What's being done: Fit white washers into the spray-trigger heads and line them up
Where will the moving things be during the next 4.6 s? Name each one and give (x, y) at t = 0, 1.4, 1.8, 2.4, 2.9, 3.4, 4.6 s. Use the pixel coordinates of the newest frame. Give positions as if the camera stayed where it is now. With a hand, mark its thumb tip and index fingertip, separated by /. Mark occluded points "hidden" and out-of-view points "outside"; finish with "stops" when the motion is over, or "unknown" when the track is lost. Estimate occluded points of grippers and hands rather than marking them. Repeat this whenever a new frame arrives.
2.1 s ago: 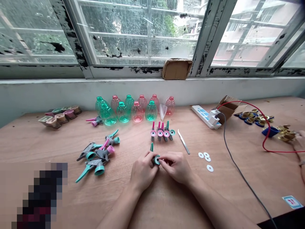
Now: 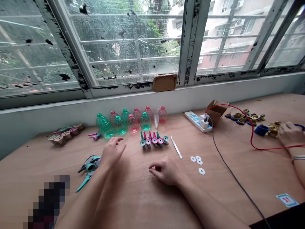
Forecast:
teal and grey spray-trigger head: hidden (147, 165) (147, 166) (150, 168) (149, 168) (149, 166) (134, 147)
white washer: (193, 159) (193, 159) (147, 167) (150, 169) (150, 168) (151, 167) (135, 146)
left hand: (125, 145)/(124, 140) (150, 170)/(150, 166) (151, 173)/(154, 168) (151, 173)/(155, 166) (152, 172)/(155, 166) (153, 171)/(156, 165) (137, 149)/(137, 145)
right hand: (152, 171)/(150, 172) (195, 161)/(193, 160) (149, 173)/(153, 168) (150, 168)/(153, 168) (153, 168)/(151, 169) (153, 167)/(152, 167) (154, 163)/(155, 166)

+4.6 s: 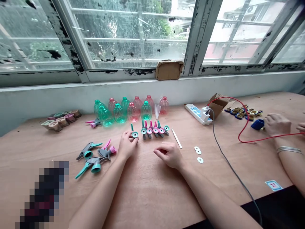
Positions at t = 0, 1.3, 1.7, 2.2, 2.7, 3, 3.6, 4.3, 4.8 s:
pink and grey spray-trigger head: (106, 152) (144, 156) (148, 157) (147, 157) (145, 157) (145, 156) (149, 157) stops
white washer: (197, 148) (197, 148) (197, 148) (196, 149) (182, 152) (172, 153) (150, 157) stops
left hand: (137, 138)/(136, 133) (145, 160)/(150, 154) (149, 161)/(154, 154) (148, 162)/(154, 155) (147, 161)/(151, 152) (149, 159)/(150, 151) (151, 161)/(155, 151) (151, 161)/(154, 152) (150, 161)/(155, 155)
right hand: (155, 151)/(156, 154) (165, 144)/(165, 148) (203, 156)/(201, 152) (196, 149)/(196, 149) (195, 152)/(197, 149) (160, 158)/(161, 155) (149, 156)/(154, 157) (150, 156)/(151, 156) (150, 158)/(149, 158)

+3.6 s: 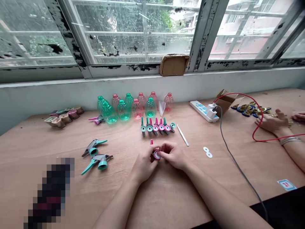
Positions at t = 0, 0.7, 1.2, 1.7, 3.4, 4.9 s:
pink and grey spray-trigger head: (155, 154) (155, 155) (155, 153) (155, 155) (132, 131) (137, 130)
teal and grey spray-trigger head: (92, 148) (92, 148) (92, 148) (92, 148) (92, 148) (98, 129)
white washer: (157, 155) (156, 154) (156, 153) (157, 155) (133, 131) (137, 130)
left hand: (158, 158)/(161, 148) (157, 158)/(161, 150) (156, 159)/(162, 152) (157, 158)/(161, 152) (136, 133)/(133, 125) (115, 134)/(108, 129)

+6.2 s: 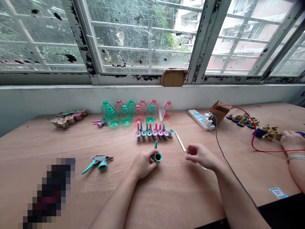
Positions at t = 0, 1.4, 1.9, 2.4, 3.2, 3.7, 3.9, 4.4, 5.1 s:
teal and grey spray-trigger head: (156, 156) (154, 157) (154, 156) (154, 156) (155, 155) (142, 144) (126, 137) (132, 135) (133, 134)
white washer: hidden (156, 157) (156, 156) (156, 155) (156, 156) (143, 144) (127, 136) (132, 134) (133, 134)
left hand: (156, 163)/(160, 158) (155, 161)/(159, 157) (155, 161)/(159, 157) (155, 160)/(157, 156) (154, 161)/(158, 157) (142, 147)/(142, 141) (130, 140)/(128, 136) (133, 137)/(133, 134) (125, 147)/(124, 140)
right hand: (186, 159)/(188, 157) (158, 158)/(156, 158) (158, 158)/(155, 157) (159, 157)/(156, 157) (160, 157)/(157, 158) (162, 155)/(159, 150) (160, 156)/(158, 155) (158, 158)/(157, 159) (159, 160)/(157, 161)

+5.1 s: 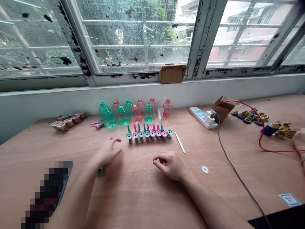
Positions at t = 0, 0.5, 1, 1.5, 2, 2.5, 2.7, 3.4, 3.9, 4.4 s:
teal and grey spray-trigger head: (101, 170) (108, 168) (153, 160) (154, 158) (152, 160) (149, 156) (152, 157) stops
white washer: (205, 169) (205, 169) (205, 169) (205, 166) (161, 152) (159, 156) (160, 153) (157, 156) stops
left hand: (121, 148)/(121, 141) (109, 168)/(112, 167) (154, 160)/(154, 157) (154, 159)/(154, 154) (152, 161)/(156, 155) (150, 158)/(153, 155) (155, 158)/(155, 154) (157, 159)/(160, 155) (157, 161)/(159, 159) (157, 161)/(158, 159)
right hand: (155, 162)/(154, 163) (155, 163)/(154, 166) (186, 151)/(188, 155) (207, 170)/(207, 170) (162, 154)/(162, 152) (158, 155)/(158, 155) (159, 154)/(159, 152) (156, 157)/(158, 152) (156, 157)/(157, 155) (157, 157)/(155, 156)

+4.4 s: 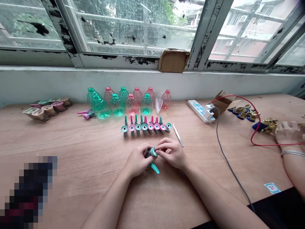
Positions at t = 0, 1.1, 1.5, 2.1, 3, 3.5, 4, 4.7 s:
teal and grey spray-trigger head: (151, 154) (150, 153) (150, 153) (151, 152) (152, 153) (136, 149) (98, 134) (109, 135)
white washer: (155, 151) (154, 151) (154, 150) (155, 150) (156, 151) (136, 145) (95, 133) (111, 135)
left hand: (155, 156)/(157, 153) (154, 155)/(157, 151) (155, 154)/(158, 151) (154, 154)/(158, 152) (156, 153)/(159, 150) (143, 147)/(137, 144) (105, 131)/(99, 132) (117, 137)/(112, 133)
right hand: (157, 152)/(154, 151) (156, 151)/(154, 151) (155, 152)/(154, 151) (155, 152)/(154, 151) (159, 152)/(155, 152) (162, 144)/(160, 146) (159, 146)/(159, 150) (158, 148)/(158, 151)

